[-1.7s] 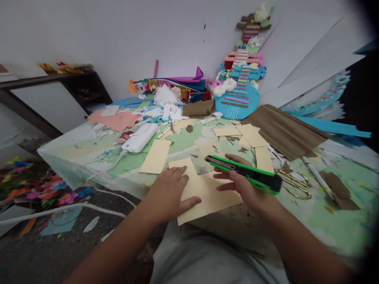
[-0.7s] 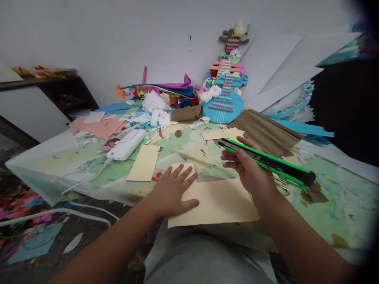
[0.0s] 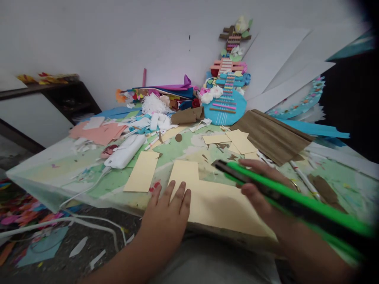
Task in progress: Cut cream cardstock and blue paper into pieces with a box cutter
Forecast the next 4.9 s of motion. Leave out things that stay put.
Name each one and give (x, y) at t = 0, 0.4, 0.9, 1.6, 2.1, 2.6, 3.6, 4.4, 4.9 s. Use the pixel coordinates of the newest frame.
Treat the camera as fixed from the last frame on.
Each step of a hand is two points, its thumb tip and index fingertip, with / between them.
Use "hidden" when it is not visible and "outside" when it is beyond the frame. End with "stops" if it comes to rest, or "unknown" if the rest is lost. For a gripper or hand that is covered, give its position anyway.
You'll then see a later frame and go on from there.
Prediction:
green and black box cutter: (256, 197) (247, 209) (233, 219) (223, 234) (227, 233) (224, 247) outside outside (217, 209)
cream cardstock sheet: (204, 201) (202, 205) (198, 205) (195, 205) (196, 210) (195, 209) (199, 205) (201, 204) (196, 205)
left hand: (182, 211)/(189, 195) (197, 216)/(190, 198) (198, 209)/(192, 180) (202, 223)/(195, 181) (189, 193)/(194, 180) stops

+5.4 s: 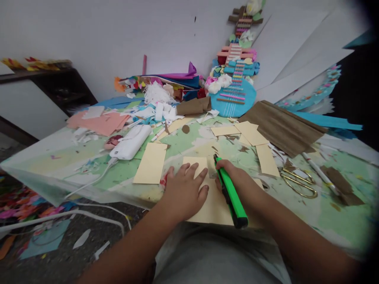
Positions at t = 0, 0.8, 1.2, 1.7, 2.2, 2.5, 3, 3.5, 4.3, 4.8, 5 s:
green and black box cutter: (230, 193) (256, 186) (288, 155) (287, 155) (300, 160) (288, 160) (280, 166) (305, 167) (286, 171) (281, 160) (297, 159)
cream cardstock sheet: (210, 199) (195, 190) (199, 191) (194, 188) (194, 188) (194, 188) (200, 199) (232, 197) (234, 201) (233, 205) (234, 205)
wide cream cardstock piece: hidden (237, 201) (252, 174) (214, 154) (178, 129) (176, 138) (180, 141) stops
left hand: (206, 186)/(206, 170) (208, 183)/(206, 168) (210, 182)/(204, 171) (214, 167)/(209, 169) (176, 139)/(176, 137) (178, 139)/(173, 135) (196, 226)/(210, 213) (243, 240)/(243, 217) (245, 242)/(244, 217) (230, 192)/(226, 178) (229, 192)/(226, 179)
right hand: (219, 179)/(215, 174) (244, 159)/(243, 160) (278, 141)/(287, 141) (263, 143)/(277, 142) (278, 142)/(259, 137) (260, 146)/(254, 142) (246, 155)/(252, 149) (270, 152)/(262, 144) (259, 160)/(260, 154) (270, 148)/(261, 150) (270, 146)/(266, 146)

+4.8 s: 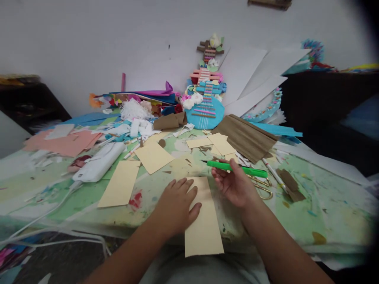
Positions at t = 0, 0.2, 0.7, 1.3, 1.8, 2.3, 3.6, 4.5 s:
green and black box cutter: (236, 169) (246, 168) (223, 198) (220, 203) (219, 206) (218, 210) (219, 242) (227, 275)
cream cardstock sheet: (203, 216) (204, 216) (204, 225) (204, 227) (204, 227) (204, 228) (199, 221) (198, 214)
left hand: (198, 203)/(197, 190) (198, 204)/(197, 190) (199, 203)/(196, 183) (199, 202)/(197, 182) (199, 203)/(196, 181) (197, 199)/(196, 182) (193, 197)/(194, 182) (192, 197)/(195, 181)
right hand: (226, 160)/(222, 161) (226, 158)/(226, 157) (201, 186)/(204, 177) (201, 189)/(199, 177) (201, 191)/(198, 179) (199, 193)/(198, 182) (198, 211)/(200, 211) (200, 237)/(201, 234)

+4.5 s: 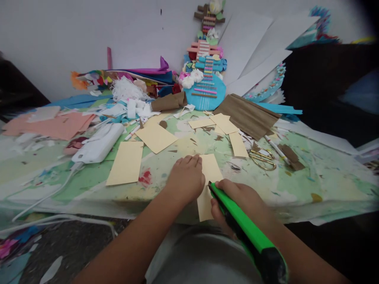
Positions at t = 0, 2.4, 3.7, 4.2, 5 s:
green and black box cutter: (246, 229) (220, 142) (254, 127) (255, 130) (260, 140)
cream cardstock sheet: (207, 188) (212, 140) (240, 123) (234, 115) (234, 115)
narrow cream cardstock strip: hidden hidden (258, 115) (272, 105) (272, 105)
cream cardstock rectangle: (126, 163) (126, 163) (126, 163) (134, 164) (153, 153)
left hand: (201, 172)/(202, 158) (199, 148)/(189, 140) (228, 126)/(223, 125) (146, 145)/(135, 144) (139, 144)/(119, 127)
right hand: (216, 202)/(217, 199) (220, 143)/(216, 132) (254, 127)/(260, 121) unknown

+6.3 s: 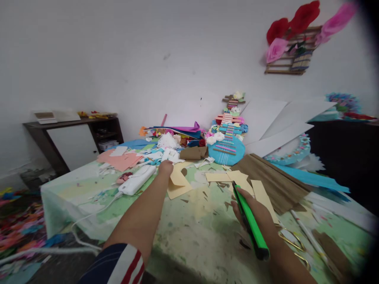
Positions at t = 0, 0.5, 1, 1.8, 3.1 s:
green and black box cutter: (250, 221) (248, 223) (243, 223) (240, 222) (237, 228)
cream cardstock rectangle: (177, 176) (177, 178) (178, 179) (179, 180) (184, 178)
left hand: (173, 161)/(170, 160) (177, 162)/(175, 161) (176, 160)/(175, 160) (175, 162)/(174, 161) (182, 167)/(178, 158)
right hand: (235, 201)/(235, 190) (231, 204)/(231, 193) (227, 207)/(226, 197) (226, 209)/(223, 199) (223, 215)/(220, 204)

